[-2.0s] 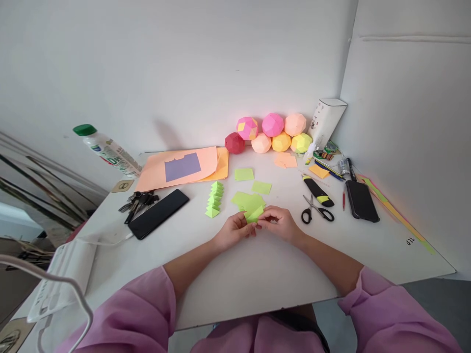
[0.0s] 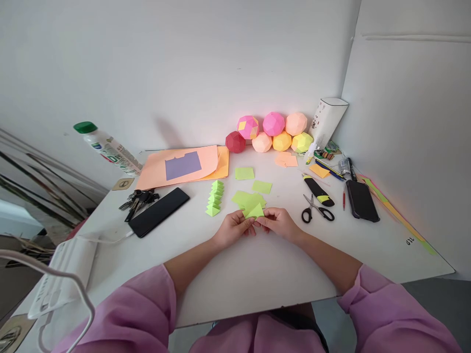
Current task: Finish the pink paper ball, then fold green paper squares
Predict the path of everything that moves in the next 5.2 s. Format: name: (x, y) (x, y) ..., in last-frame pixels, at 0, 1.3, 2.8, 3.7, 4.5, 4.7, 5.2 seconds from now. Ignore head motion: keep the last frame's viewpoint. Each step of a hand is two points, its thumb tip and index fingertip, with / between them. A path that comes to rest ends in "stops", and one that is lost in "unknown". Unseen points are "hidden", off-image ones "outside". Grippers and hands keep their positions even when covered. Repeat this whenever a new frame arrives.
creased green paper square: (255, 212) (254, 215) (256, 210) (256, 209) (259, 217) (260, 215) (261, 223)
left hand: (257, 218)/(255, 222) (258, 225)/(251, 234) (256, 218)/(249, 208) (254, 218)/(250, 204) (255, 219)/(257, 210) (255, 219)/(256, 221) (257, 220)/(253, 217)

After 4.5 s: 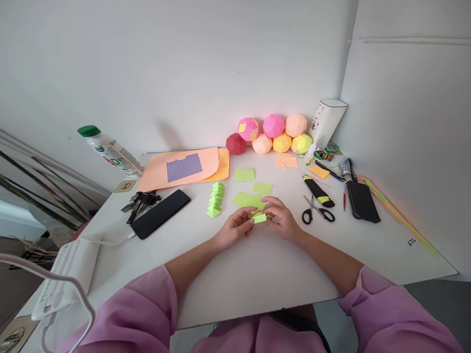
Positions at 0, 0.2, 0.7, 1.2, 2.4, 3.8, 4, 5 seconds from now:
creased green paper square: (259, 218) (260, 217) (261, 224) (259, 224) (257, 222) (257, 223) (258, 224) (258, 228)
left hand: (255, 220)/(257, 211) (256, 220)/(256, 222) (257, 221)/(253, 218) (254, 223)/(260, 213) (256, 224)/(261, 220) (257, 223)/(256, 212) (257, 222)/(258, 216) (258, 221)/(255, 219)
right hand: (263, 219)/(263, 218) (261, 220)/(268, 225) (258, 223)/(265, 227) (259, 222)/(269, 228) (259, 220)/(260, 220) (259, 219)/(257, 218) (260, 220)/(256, 218) (257, 224)/(256, 227)

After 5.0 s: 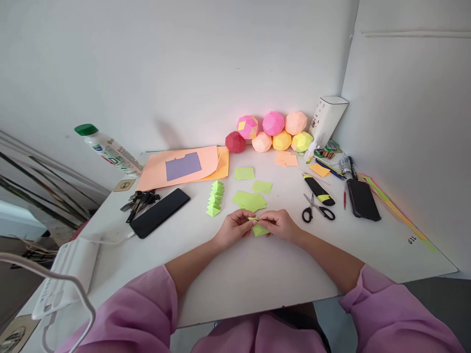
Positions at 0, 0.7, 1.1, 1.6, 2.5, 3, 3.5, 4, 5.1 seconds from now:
left hand: (258, 220)/(255, 218) (257, 221)/(253, 224) (249, 212)/(247, 218) (257, 227)/(254, 228) (258, 224)/(254, 226) (255, 217)/(250, 221) (253, 214)/(251, 216) (251, 214)/(248, 208) (255, 222)/(258, 210)
right hand: (257, 223)/(256, 226) (259, 224)/(269, 232) (259, 223)/(263, 231) (258, 228)/(267, 234) (262, 225)/(261, 229) (267, 219)/(267, 221) (261, 218)/(261, 218) (260, 219)/(259, 214) (258, 222)/(261, 223)

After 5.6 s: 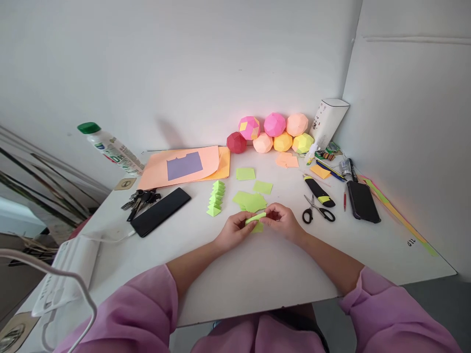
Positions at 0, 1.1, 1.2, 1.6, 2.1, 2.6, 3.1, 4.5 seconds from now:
creased green paper square: (256, 221) (256, 225) (256, 225) (255, 227) (255, 226) (256, 226) (257, 227) (258, 231)
left hand: (256, 221)/(259, 219) (257, 223)/(258, 227) (257, 223)/(258, 228) (258, 224)/(257, 229) (259, 224)/(257, 228) (259, 225)/(260, 225) (258, 223)/(260, 226) (256, 223)/(252, 225)
right hand: (260, 221)/(265, 217) (260, 220)/(262, 221) (260, 220)/(263, 221) (260, 221)/(264, 222) (262, 219)/(264, 221) (260, 221)/(259, 223) (260, 221)/(258, 223) (260, 223)/(261, 228)

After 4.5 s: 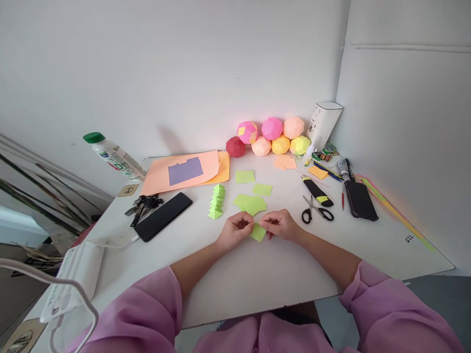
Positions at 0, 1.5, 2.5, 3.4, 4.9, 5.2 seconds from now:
left hand: (256, 224)/(252, 226) (251, 215)/(248, 220) (254, 223)/(257, 213) stops
right hand: (260, 224)/(261, 229) (262, 216)/(263, 218) (260, 217)/(260, 219) (260, 222)/(257, 217) (260, 222)/(257, 223) (258, 226)/(255, 223)

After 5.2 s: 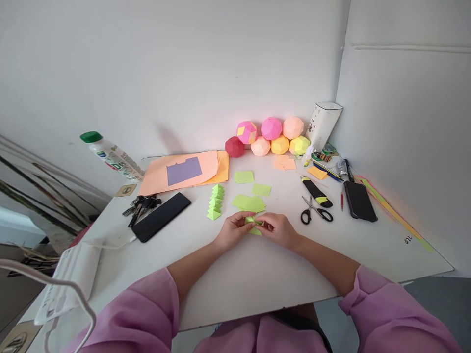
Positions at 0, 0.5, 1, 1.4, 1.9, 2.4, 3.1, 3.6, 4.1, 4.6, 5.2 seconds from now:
left hand: (255, 223)/(256, 215) (256, 223)/(257, 223) (255, 223)/(258, 222) (256, 222)/(258, 224) (257, 224)/(246, 233) (246, 213)/(242, 233) (250, 220)/(249, 229) (253, 219)/(252, 213) (255, 224)/(255, 214) stops
right hand: (257, 227)/(254, 224) (258, 222)/(255, 222) (258, 222)/(256, 221) (258, 223)/(257, 224) (258, 223)/(260, 227) (262, 219)/(264, 225) (263, 222)/(256, 223) (260, 221)/(261, 222) (259, 222)/(256, 216) stops

